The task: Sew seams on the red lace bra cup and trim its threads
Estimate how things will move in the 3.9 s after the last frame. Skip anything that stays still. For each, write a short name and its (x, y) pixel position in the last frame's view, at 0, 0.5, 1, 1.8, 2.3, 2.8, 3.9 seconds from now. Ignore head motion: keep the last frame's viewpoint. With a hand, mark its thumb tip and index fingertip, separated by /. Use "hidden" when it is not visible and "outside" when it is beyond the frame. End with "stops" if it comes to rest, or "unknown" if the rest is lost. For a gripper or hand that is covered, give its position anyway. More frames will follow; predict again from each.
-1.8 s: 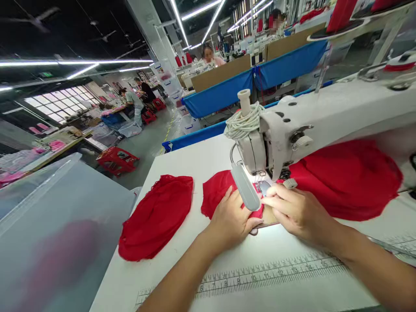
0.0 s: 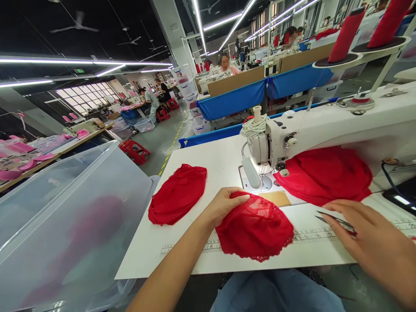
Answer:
red lace bra cup: (254, 227) (256, 226) (253, 235) (253, 230) (256, 231) (252, 227) (391, 242)
red-handled thread snips: (344, 226) (341, 231) (269, 210) (281, 204) (294, 212) (338, 221) hidden
left hand: (254, 197)/(250, 199) (252, 196)/(252, 197) (261, 204)/(260, 204) (249, 197)/(247, 196) (254, 200)/(246, 208) (240, 190)/(242, 193) (336, 201)/(343, 200)
right hand: (320, 220)/(317, 209) (331, 227)/(327, 231) (269, 208)/(264, 213) (266, 203)/(264, 204) (279, 205)/(276, 210) (340, 223)/(331, 212) (393, 216)/(377, 208)

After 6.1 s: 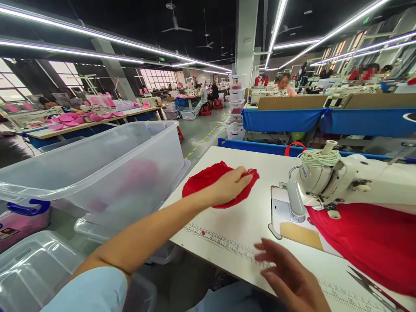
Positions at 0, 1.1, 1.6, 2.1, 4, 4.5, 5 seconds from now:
red lace bra cup: (218, 184) (315, 279) (316, 278) (314, 278) (280, 256) (282, 253) (291, 263)
left hand: (252, 178)/(250, 187) (309, 236)/(310, 234) (316, 238)/(316, 236) (315, 240)/(315, 236) (270, 195)/(268, 205) (270, 195)/(267, 204) (290, 202)/(282, 213)

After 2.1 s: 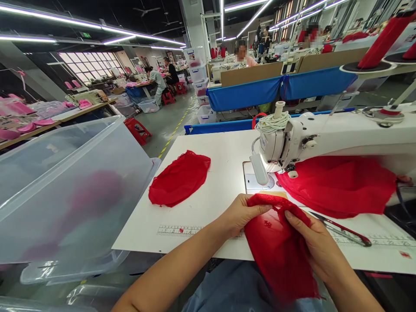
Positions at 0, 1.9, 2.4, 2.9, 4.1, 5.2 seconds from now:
red lace bra cup: (280, 244) (250, 234) (253, 230) (259, 239) (272, 239) (272, 240)
left hand: (278, 208)/(280, 201) (238, 174)/(238, 185) (238, 175)/(237, 184) (253, 178)/(249, 190) (258, 187)/(258, 198) (267, 199)/(267, 203)
right hand: (283, 211)/(277, 203) (260, 272)/(255, 281) (263, 260)/(265, 279) unknown

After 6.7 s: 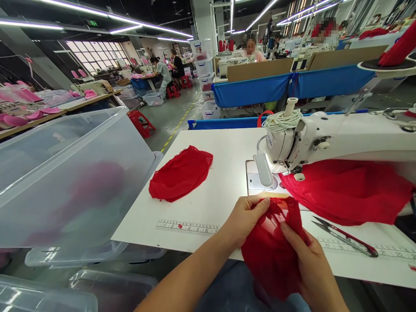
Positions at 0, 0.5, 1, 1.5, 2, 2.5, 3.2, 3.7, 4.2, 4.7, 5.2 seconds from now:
red lace bra cup: (274, 245) (272, 243) (281, 229) (280, 227) (281, 230) (282, 229) (283, 233) (282, 238) (283, 234) (278, 234) (279, 212)
left hand: (277, 200)/(278, 211) (271, 190)/(266, 208) (277, 197)/(274, 199) (273, 195)/(271, 198) (273, 196)/(268, 199) (272, 193)/(267, 199) (277, 197)/(272, 201) (277, 197)/(275, 203) (267, 189)/(263, 197) (259, 184)/(254, 190) (261, 187)/(265, 189)
right hand: (277, 224)/(273, 227) (278, 222)/(274, 228) (288, 204)/(283, 205) (286, 204)/(279, 204) (283, 205)/(276, 205) (283, 204)/(278, 208) (285, 200)/(284, 194) (271, 196)/(266, 200) (290, 195)/(282, 195) (294, 234)/(298, 243) (309, 223)/(313, 207)

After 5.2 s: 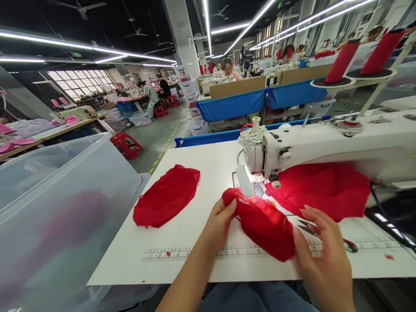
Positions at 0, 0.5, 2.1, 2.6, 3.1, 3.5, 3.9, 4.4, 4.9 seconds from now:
red lace bra cup: (261, 224) (335, 278) (315, 196) stops
red lace bra cup: (166, 197) (166, 197) (166, 197) (165, 197) (205, 244) (251, 249) (254, 253) (260, 248) (268, 244)
left hand: (242, 201)/(248, 202) (306, 281)/(292, 267) (204, 198)/(206, 200) (155, 170)/(157, 179) (219, 217)/(214, 230) (219, 216)/(224, 203) (232, 211)/(232, 215) (239, 220)/(243, 212) (226, 193)/(247, 207)
right hand: (289, 230)/(293, 213) (359, 260)/(335, 243) unknown

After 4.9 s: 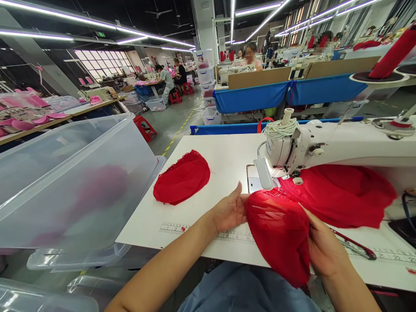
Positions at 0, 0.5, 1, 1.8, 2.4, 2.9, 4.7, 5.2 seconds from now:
red lace bra cup: (280, 234) (274, 233) (262, 228) (244, 220) (235, 222) (249, 217) (239, 218) (230, 219)
left hand: (244, 181)/(263, 197) (251, 188)/(256, 194) (257, 204)/(260, 202) (238, 185)/(235, 189) (242, 188)/(235, 191) (238, 185)/(235, 188) (243, 188)/(234, 203) (236, 182)/(229, 196)
right hand: (294, 203)/(286, 203) (287, 203)/(280, 203) (271, 214)/(265, 196) (255, 240)/(263, 267) (242, 268)/(255, 298) (268, 231)/(273, 248) unknown

